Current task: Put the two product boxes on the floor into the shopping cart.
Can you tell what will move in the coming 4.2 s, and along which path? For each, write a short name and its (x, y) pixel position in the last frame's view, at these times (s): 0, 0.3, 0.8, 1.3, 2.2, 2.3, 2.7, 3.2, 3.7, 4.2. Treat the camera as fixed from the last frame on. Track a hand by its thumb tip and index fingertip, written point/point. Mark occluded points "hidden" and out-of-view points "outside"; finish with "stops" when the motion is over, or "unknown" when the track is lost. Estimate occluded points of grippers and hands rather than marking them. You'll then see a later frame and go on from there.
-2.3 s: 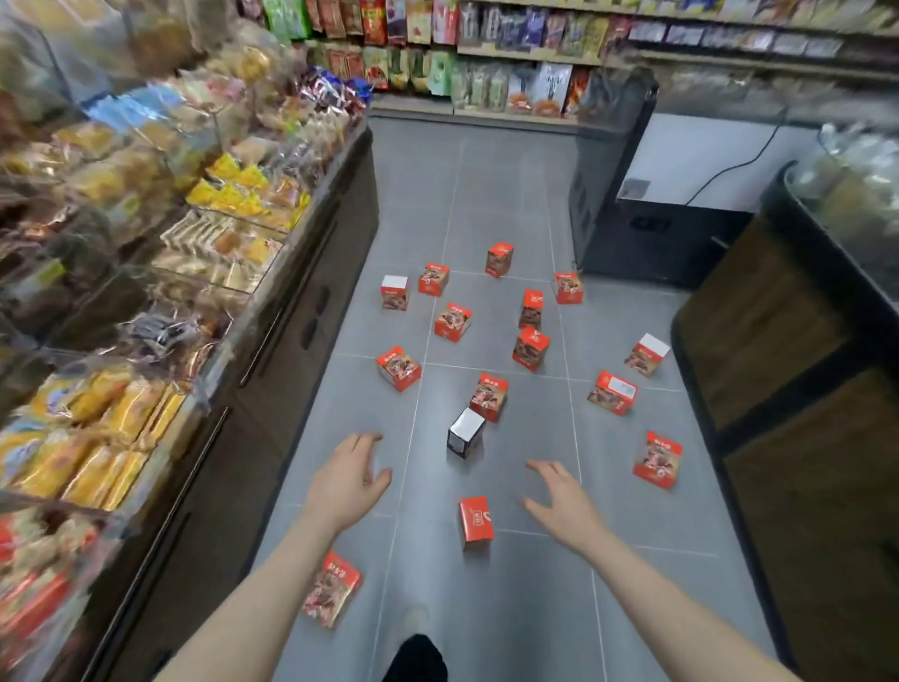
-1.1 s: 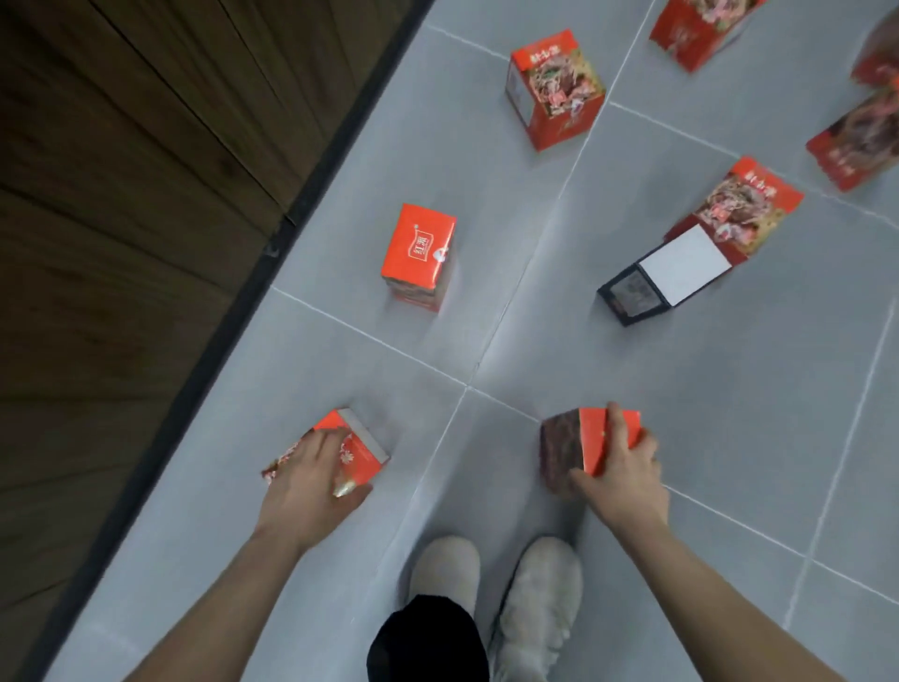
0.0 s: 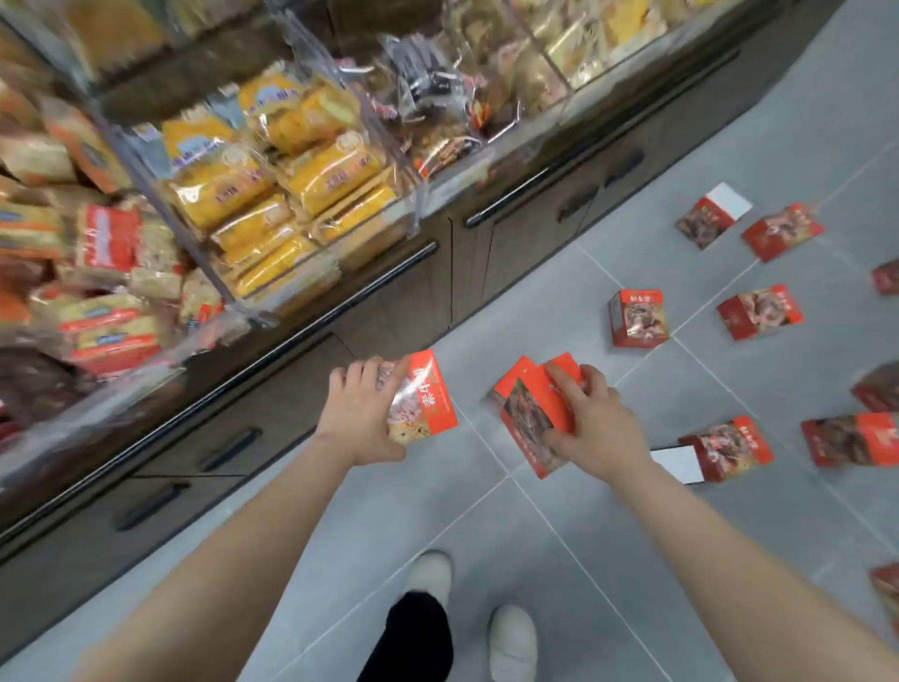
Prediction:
red product box: (414, 398) (385, 322) outside hidden hidden hidden hidden hidden hidden hidden
red product box: (541, 412) (570, 346) (267, 668) hidden hidden hidden hidden hidden hidden hidden
left hand: (396, 459)/(396, 370) (381, 418)/(346, 246) unknown
right hand: (543, 433)/(552, 365) (586, 374)/(576, 261) outside/(72, 470) unknown

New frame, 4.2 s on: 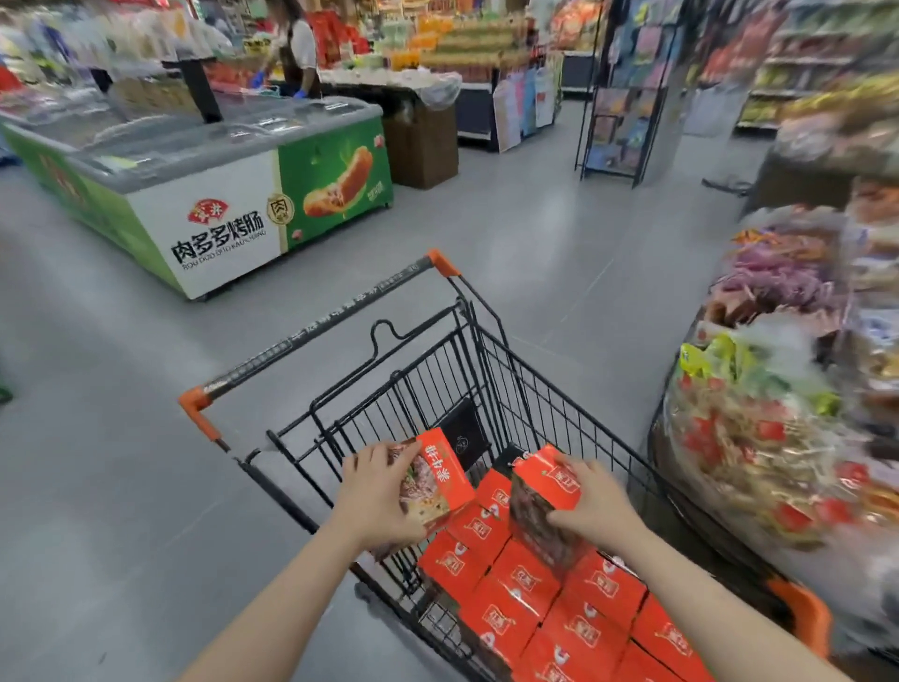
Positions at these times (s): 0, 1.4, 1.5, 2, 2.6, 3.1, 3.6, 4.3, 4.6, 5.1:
red product box: (430, 481) (504, 475) (520, 469) (549, 424) (514, 453) (497, 480) (503, 480) (489, 482) stops
red product box: (546, 506) (525, 439) stops
black wire shopping cart: (492, 520) (492, 520) (492, 520) (492, 520) (492, 520) (492, 520) (492, 520) (492, 520) (542, 557) (525, 585)
left hand: (435, 526)/(419, 436) (482, 487)/(504, 412) (492, 482)/(520, 406) (517, 413)/(513, 379) (465, 397)/(465, 360) (417, 371)/(417, 326) (419, 373)/(417, 325) (563, 491)/(591, 448) (673, 547)/(718, 509) (680, 582)/(734, 538)
right hand: (549, 517)/(555, 454) (512, 440)/(515, 412) (520, 439)/(524, 413) (558, 440)/(581, 421) (512, 459)/(528, 400) (485, 481)/(517, 441) (489, 479)/(528, 442) (692, 559)/(739, 535) (801, 681)/(870, 670) outside

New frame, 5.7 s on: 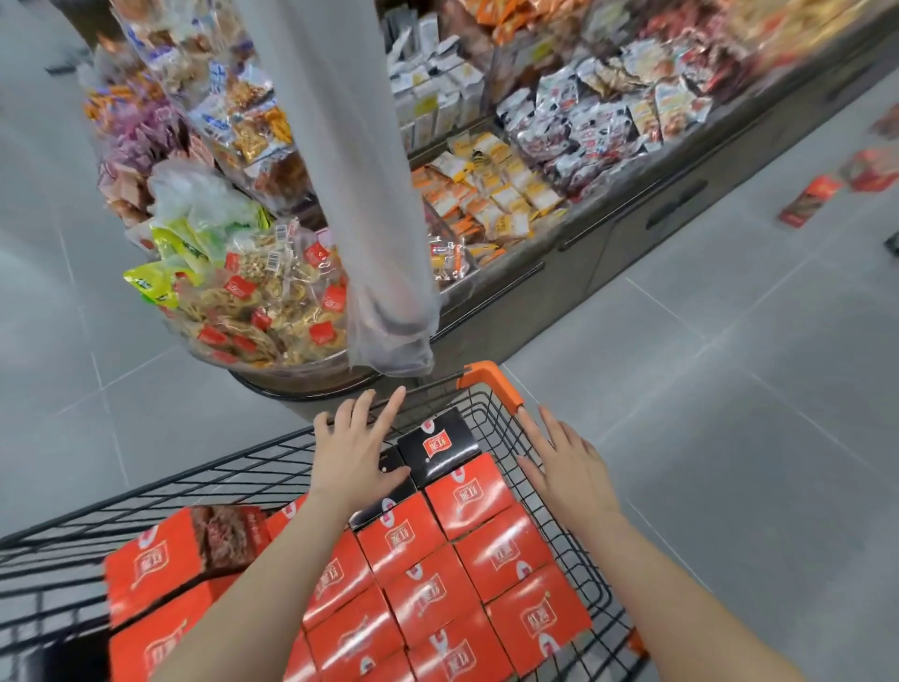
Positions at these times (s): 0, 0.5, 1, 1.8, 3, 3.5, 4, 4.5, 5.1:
black wire shopping cart: (358, 574) (477, 531) (574, 455) (712, 303) (766, 174) (855, 106) hidden hidden hidden
left hand: (410, 474)/(395, 391) (544, 418)/(526, 338) (619, 351)/(597, 278) (720, 233)/(698, 170) (720, 144)/(685, 114) outside outside outside outside
right hand: (519, 448)/(524, 411) (642, 402)/(642, 357) (710, 322)/(705, 283) (794, 209)/(784, 177) (792, 136)/(779, 110) outside outside outside outside

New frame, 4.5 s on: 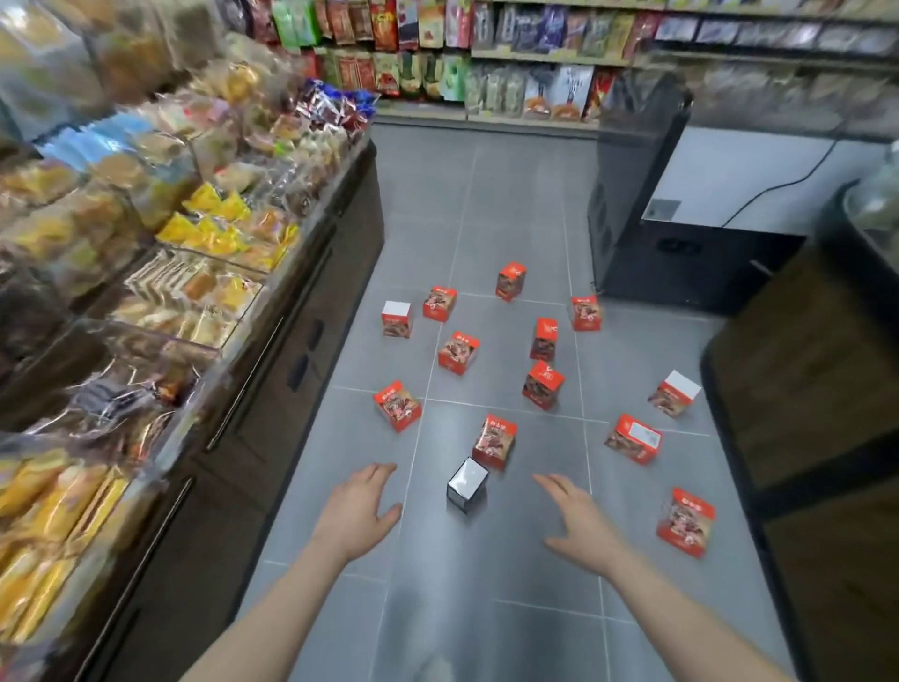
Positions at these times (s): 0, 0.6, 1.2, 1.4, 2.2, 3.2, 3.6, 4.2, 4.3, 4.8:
red product box: (345, 514) (345, 514) (345, 514) (345, 514) (347, 487) (338, 355) (325, 432) outside outside hidden
black product box: (466, 484) (466, 484) (466, 484) (455, 484) (403, 449) (432, 314) (445, 359) (520, 509) (539, 565) outside
left hand: (398, 504)/(392, 465) (386, 464)/(370, 445) (398, 509)/(385, 503) (385, 519)/(369, 505) (353, 491)/(320, 470) (343, 353)/(302, 299) (333, 426)/(289, 350) outside/(297, 628) outside unknown
right hand: (545, 542)/(533, 475) (507, 475)/(494, 435) (491, 503)/(460, 482) (466, 485)/(445, 466) (407, 457)/(406, 425) (445, 316)/(438, 264) (467, 383)/(465, 300) (584, 561)/(547, 414) (617, 629)/(566, 465) unknown

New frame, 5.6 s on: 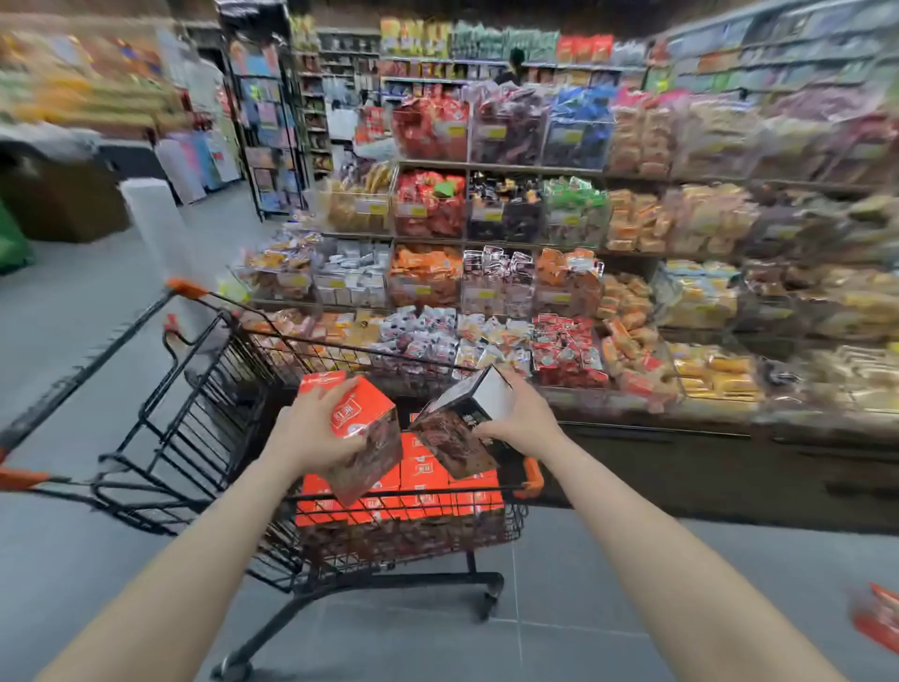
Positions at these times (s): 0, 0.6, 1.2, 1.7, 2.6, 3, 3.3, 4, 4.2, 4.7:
red product box: (360, 437) (317, 409) (316, 438) (320, 430) (320, 430) (320, 430) (320, 430) (320, 430) (320, 430) hidden
black product box: (462, 423) (397, 386) (375, 417) (379, 392) (333, 420) (333, 433) (312, 457) (313, 469) (313, 469) hidden
left hand: (366, 433)/(357, 375) (314, 430)/(308, 393) (309, 458)/(320, 422) (343, 414)/(351, 388) (324, 418)/(336, 390) (285, 443)/(303, 428) (293, 439)/(303, 433) (328, 418)/(331, 403) (381, 386)/(386, 370) (596, 458)/(609, 434)
right hand: (470, 429)/(499, 364) (397, 387)/(422, 349) (371, 420)/(406, 390) (377, 395)/(410, 369) (345, 424)/(351, 400) (343, 432)/(351, 405) (325, 463)/(330, 429) (360, 431)/(365, 399) (415, 411)/(427, 379) (656, 527)/(696, 498)

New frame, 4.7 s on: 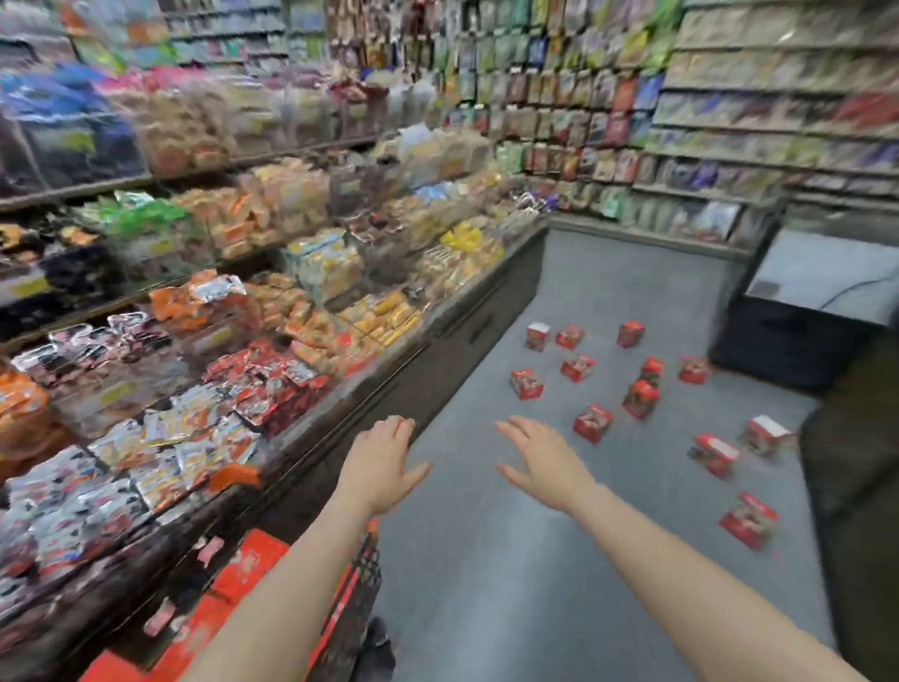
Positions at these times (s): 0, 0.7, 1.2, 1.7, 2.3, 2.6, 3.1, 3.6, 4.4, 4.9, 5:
red product box: (714, 454) (714, 454) (714, 454) (714, 454) (714, 454) (714, 454) (717, 455) (742, 396) (743, 233) (684, 228) (670, 234)
red product box: (749, 520) (749, 520) (749, 520) (749, 520) (749, 520) (749, 520) (745, 517) (782, 450) (793, 250) (729, 237) (713, 239)
left hand: (432, 462)/(409, 431) (694, 408)/(674, 383) (718, 330)/(704, 326) (753, 312)/(741, 311) (778, 316)/(775, 317) (764, 376)/(763, 379) (712, 458)/(726, 450) (742, 399)/(754, 389) (746, 230)/(747, 216) (696, 226)/(675, 208) (683, 232)/(661, 213)
right hand: (500, 464)/(498, 420) (773, 442)/(782, 418) (796, 384)/(815, 377) (823, 370)/(841, 367) (821, 367)/(846, 371) (788, 429)/(818, 437) (729, 499)/(768, 509) (771, 437)/(807, 436) (786, 247)/(813, 233) (727, 238)/(729, 219) (713, 240)/(711, 221)

